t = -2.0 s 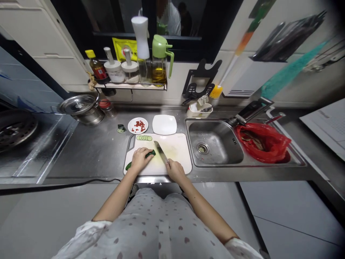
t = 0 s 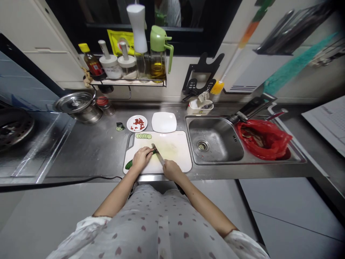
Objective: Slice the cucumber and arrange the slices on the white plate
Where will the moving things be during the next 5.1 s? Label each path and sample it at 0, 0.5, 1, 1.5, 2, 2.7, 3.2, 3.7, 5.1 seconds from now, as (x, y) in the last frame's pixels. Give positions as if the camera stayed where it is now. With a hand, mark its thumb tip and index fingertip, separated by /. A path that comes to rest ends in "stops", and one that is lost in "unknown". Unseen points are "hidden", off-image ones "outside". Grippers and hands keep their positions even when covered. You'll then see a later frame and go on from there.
kitchen knife: (161, 158) (161, 160) (160, 158) (159, 158) (159, 158) (155, 152) (160, 160) (157, 155) (161, 161)
right hand: (165, 165)/(164, 166) (166, 168)/(164, 168) (164, 165)/(162, 164) (164, 166)/(161, 164) (164, 166)/(162, 165) (159, 159)/(158, 157) (165, 167)/(163, 165) (161, 162)/(160, 159) (165, 169)/(164, 166)

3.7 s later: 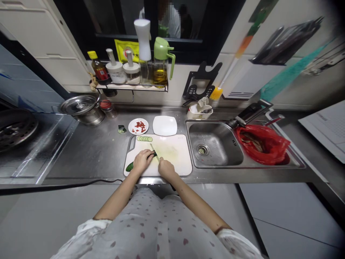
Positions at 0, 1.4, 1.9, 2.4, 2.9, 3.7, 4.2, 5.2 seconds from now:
kitchen knife: (158, 158) (161, 163) (164, 167) (168, 163) (166, 162) (168, 163) (170, 161) (170, 161)
cucumber slice: hidden hidden hidden (162, 153) (160, 152) (155, 148) (153, 141) (153, 139)
left hand: (153, 155)/(155, 153) (153, 155)/(155, 153) (153, 155)/(155, 153) (153, 155)/(154, 151) (151, 150)/(151, 147) (155, 148)/(156, 148) (150, 141)/(151, 138) (151, 140)/(151, 138)
right hand: (162, 165)/(160, 162) (165, 172)/(164, 169) (169, 177)/(167, 174) (173, 172)/(172, 168) (172, 172)/(172, 164) (174, 173)/(174, 166) stops

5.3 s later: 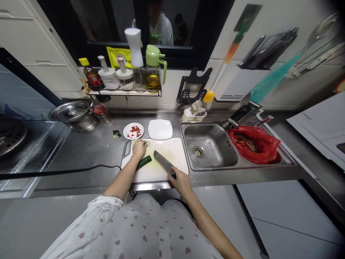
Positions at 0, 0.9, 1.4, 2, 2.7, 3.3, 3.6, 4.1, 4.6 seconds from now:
kitchen knife: (166, 165) (161, 160) (157, 162) stops
left hand: (147, 144)/(147, 143) (144, 156)/(144, 155) (149, 159)/(150, 157) stops
right hand: (171, 175)/(171, 169) (165, 169)/(165, 170) (161, 169)/(161, 170) (160, 170)/(160, 170) stops

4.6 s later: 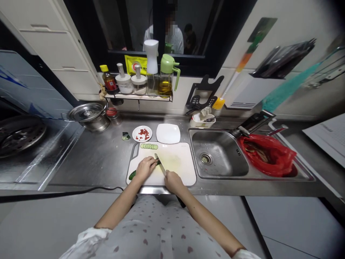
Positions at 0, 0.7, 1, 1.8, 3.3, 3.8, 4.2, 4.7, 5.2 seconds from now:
kitchen knife: (163, 168) (160, 164) (162, 167) (161, 166) (158, 160) (161, 167) (165, 174) (169, 178) (169, 170)
right hand: (168, 176)/(166, 175) (165, 173)/(163, 171) (167, 175)/(165, 174) (166, 173)/(163, 172) (161, 167)/(160, 165) (166, 175)/(164, 173) (170, 182)/(168, 181) (175, 186)/(173, 186) (176, 183)/(174, 174)

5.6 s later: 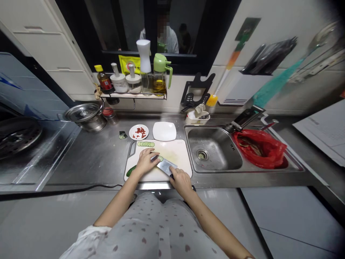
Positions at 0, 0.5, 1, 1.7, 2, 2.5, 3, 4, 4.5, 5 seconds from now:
kitchen knife: (168, 168) (169, 169) (173, 161) (172, 160) (172, 160) (173, 160) (177, 161) (180, 159) stops
dark green cucumber: (140, 166) (140, 166) (140, 166) (140, 166) (140, 166) (140, 166) (142, 165) (142, 164) (122, 154) (119, 152)
cucumber slice: (161, 158) (162, 161) (157, 152) (155, 145) stops
left hand: (159, 159)/(159, 154) (161, 160)/(162, 159) (155, 151)/(155, 151) (152, 144)/(153, 143) (154, 144)/(153, 144) (155, 144)/(153, 144) (148, 153)/(148, 151) (147, 166)/(147, 160) (128, 153)/(125, 150) (125, 150)/(121, 147)
right hand: (172, 177)/(170, 168) (173, 178)/(171, 171) (179, 173)/(177, 168) (178, 172)/(176, 167) (178, 171)/(176, 167) (178, 172)/(177, 168) (179, 168)/(178, 169) (183, 163)/(183, 164) stops

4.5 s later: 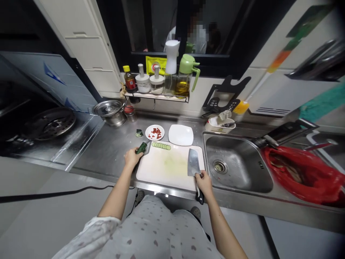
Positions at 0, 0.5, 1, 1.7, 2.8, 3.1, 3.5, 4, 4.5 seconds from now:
kitchen knife: (195, 167) (194, 167) (194, 168) (194, 168) (186, 162) (177, 169) (175, 171) stops
cucumber slice: (169, 147) (169, 147) (169, 147) (168, 147) (164, 160) stops
left hand: (142, 153)/(139, 148) (139, 148)/(136, 146) (155, 148)/(153, 144) (167, 148)/(167, 147) (160, 159)/(160, 157) stops
right hand: (197, 173)/(198, 174) (196, 173)/(197, 174) (197, 174)/(197, 175) (197, 174)/(197, 176) (189, 173)/(189, 171) (185, 178)/(184, 178) (183, 179)/(181, 178) (184, 181)/(180, 178) (182, 181)/(178, 177)

